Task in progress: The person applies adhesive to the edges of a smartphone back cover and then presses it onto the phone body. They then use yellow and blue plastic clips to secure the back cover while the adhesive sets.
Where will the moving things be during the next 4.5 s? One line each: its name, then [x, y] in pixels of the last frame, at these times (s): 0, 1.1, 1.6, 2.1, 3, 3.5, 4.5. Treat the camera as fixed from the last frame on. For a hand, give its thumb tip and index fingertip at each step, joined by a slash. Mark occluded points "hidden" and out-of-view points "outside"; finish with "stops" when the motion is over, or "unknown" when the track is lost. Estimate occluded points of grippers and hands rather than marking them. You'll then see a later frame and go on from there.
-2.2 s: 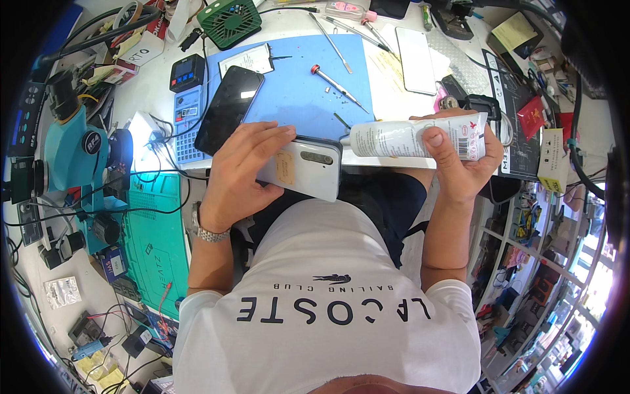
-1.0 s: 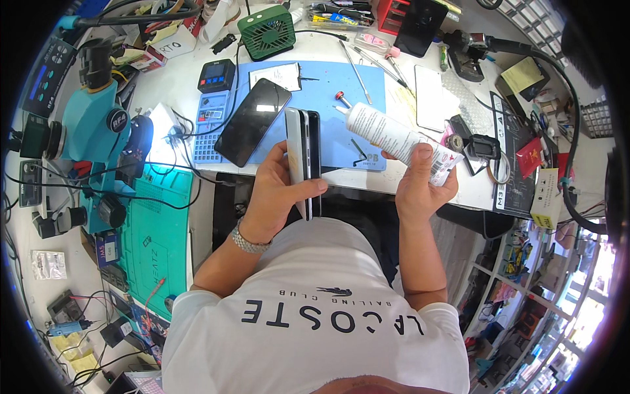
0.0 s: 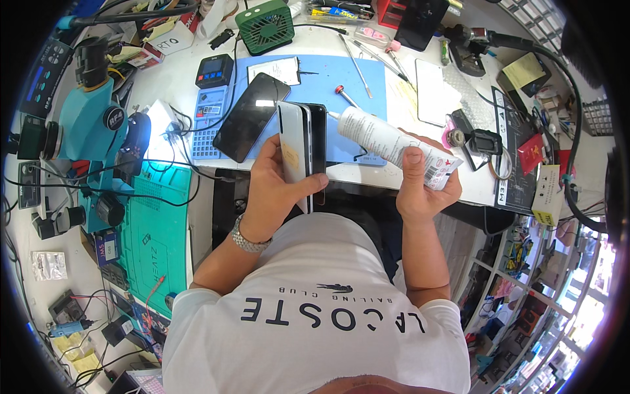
silver smartphone: [302, 153] [278, 114] [278, 114] [280, 115] [306, 146] [298, 142] [297, 157]
white adhesive tube: [394, 144] [375, 181] [371, 183] [378, 179] [408, 147] [410, 147] [412, 98]
left hand: [323, 180]/[302, 138] [289, 105]/[292, 105] [287, 104]/[290, 104] [289, 107]/[293, 108] [329, 180]/[305, 129] [314, 179]/[286, 125] [303, 200]/[290, 138]
right hand: [410, 150]/[414, 137] [381, 190]/[400, 172] [374, 191]/[393, 173] [381, 188]/[400, 170] [421, 158]/[433, 142] [424, 157]/[435, 140] [413, 128]/[424, 105]

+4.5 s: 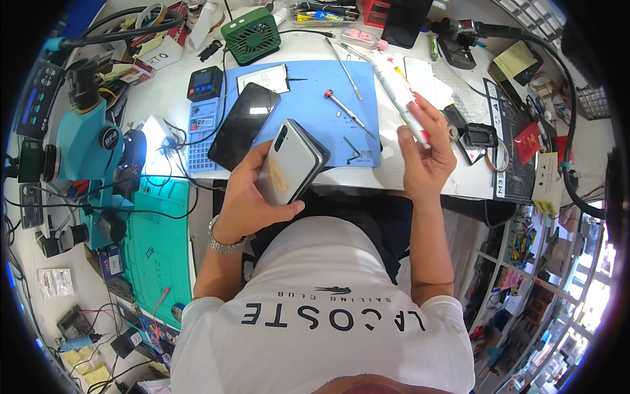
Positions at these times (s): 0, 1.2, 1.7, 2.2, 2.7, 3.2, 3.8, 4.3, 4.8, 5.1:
silver smartphone: [291, 164] [302, 166] [303, 131] [311, 137] [311, 145] [310, 143] [311, 141] [310, 139] [311, 143] [312, 147]
white adhesive tube: [402, 98] [393, 116] [390, 113] [437, 113] [408, 129] [407, 132] [410, 137] [414, 145] [411, 140] [410, 134]
left hand: [299, 206]/[283, 146] [283, 147]/[307, 158] [318, 162]/[300, 109] [317, 168]/[314, 113] [316, 176]/[320, 119] [312, 176]/[319, 119] [317, 174]/[319, 118] [318, 173]/[317, 117] [315, 176]/[320, 121] [314, 178]/[321, 123]
right hand: [404, 128]/[414, 104] [310, 212]/[282, 197] [396, 133]/[379, 112] [431, 119]/[439, 100] [395, 113]/[391, 109] [393, 117]/[389, 113] [394, 123]/[393, 119] [396, 130]/[397, 126] [394, 125]/[394, 122] [396, 119]/[393, 115]

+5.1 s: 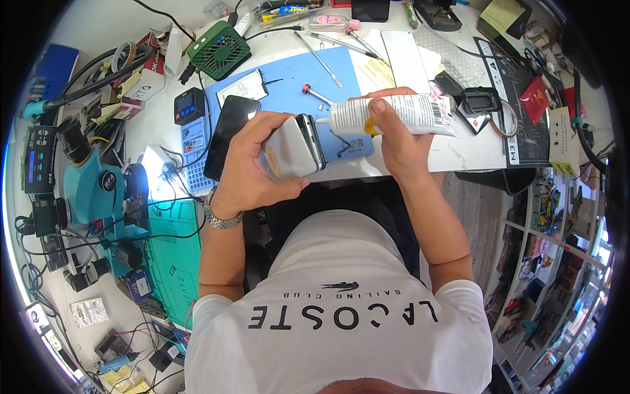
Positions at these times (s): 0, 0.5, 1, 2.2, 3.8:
white adhesive tube: [389, 115] [390, 120] [395, 130] [395, 133] [398, 140]
right hand: [372, 102]/[371, 98] [373, 106]/[374, 102] [378, 118]/[380, 113] [379, 118]/[382, 116] [384, 123]/[384, 123]

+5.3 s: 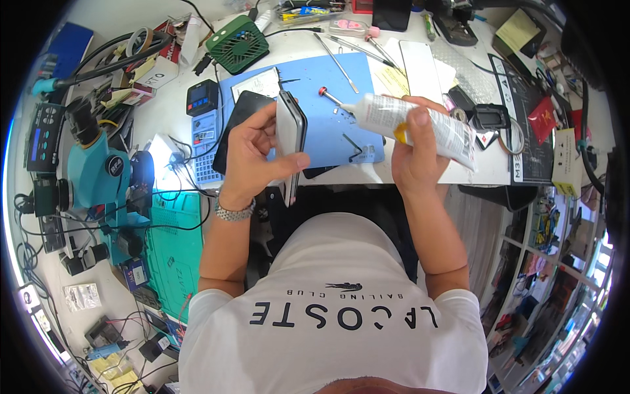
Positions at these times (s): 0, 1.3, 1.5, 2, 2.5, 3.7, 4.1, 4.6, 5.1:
silver smartphone: [290, 143] [300, 160] [299, 159] [299, 160] [310, 167] [324, 173] stops
white adhesive tube: [413, 126] [403, 151] [405, 152] [404, 152] [425, 126] [410, 135] [414, 135] [413, 145] [412, 149]
left hand: [306, 163]/[296, 102] [323, 178]/[292, 125] [323, 177]/[292, 124] [322, 176]/[293, 124] [330, 172]/[313, 133] [339, 168]/[327, 136] [340, 167]/[330, 135] stops
right hand: [415, 111]/[408, 101] [392, 133]/[395, 128] [395, 133]/[397, 129] [394, 134]/[395, 128] [487, 118]/[440, 86] [465, 103]/[440, 119] [474, 108]/[447, 119] [470, 125]/[446, 136] [469, 131]/[443, 137]

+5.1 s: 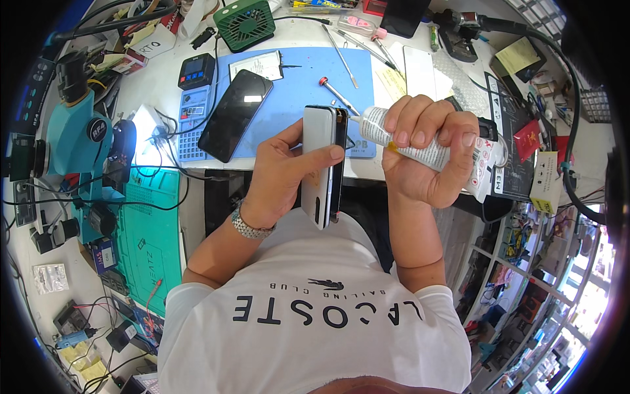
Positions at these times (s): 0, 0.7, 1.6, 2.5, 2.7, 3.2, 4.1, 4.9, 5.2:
silver smartphone: [323, 163] [309, 129] [300, 117] [267, 149] [270, 167] [281, 189] [292, 126] [277, 122] [281, 123]
white adhesive tube: [425, 143] [402, 167] [407, 188] [398, 70] [400, 74] stops
left hand: [337, 153]/[332, 122] [307, 102]/[314, 97] [290, 84]/[302, 86] [247, 117]/[299, 106] [229, 145]/[321, 135] [236, 176]/[321, 177] [294, 169]/[290, 72] [265, 130]/[256, 93] [267, 129]/[258, 90]
right hand: [474, 135]/[450, 137] [457, 154]/[430, 155] [458, 184]/[431, 182] [397, 87]/[385, 72] [403, 85]/[387, 69] [300, 168]/[298, 145] [291, 169]/[320, 88] [281, 155]/[294, 92] [281, 156]/[295, 90]

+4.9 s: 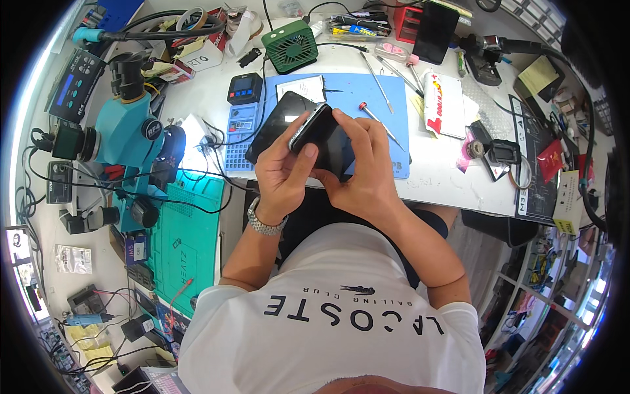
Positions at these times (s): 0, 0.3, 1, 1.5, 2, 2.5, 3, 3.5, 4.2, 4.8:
silver smartphone: [323, 141] [327, 142] [326, 138] [341, 146] [344, 147] [351, 134] [341, 138] [338, 139] [340, 141] [339, 146]
left hand: [312, 148]/[305, 114] [314, 147]/[306, 111] [311, 141]/[308, 113] [332, 145]/[334, 123] [340, 145]/[338, 129] [344, 135]/[344, 111] [334, 140]/[332, 114] [328, 140]/[326, 114] stops
right hand: [323, 171]/[339, 115] [324, 172]/[340, 114] [327, 167]/[343, 115] [356, 140]/[358, 127] [356, 140]/[358, 125] [359, 131]/[375, 105] [328, 170]/[369, 127] [327, 171]/[369, 126] [326, 170]/[366, 125] [332, 181]/[357, 116]

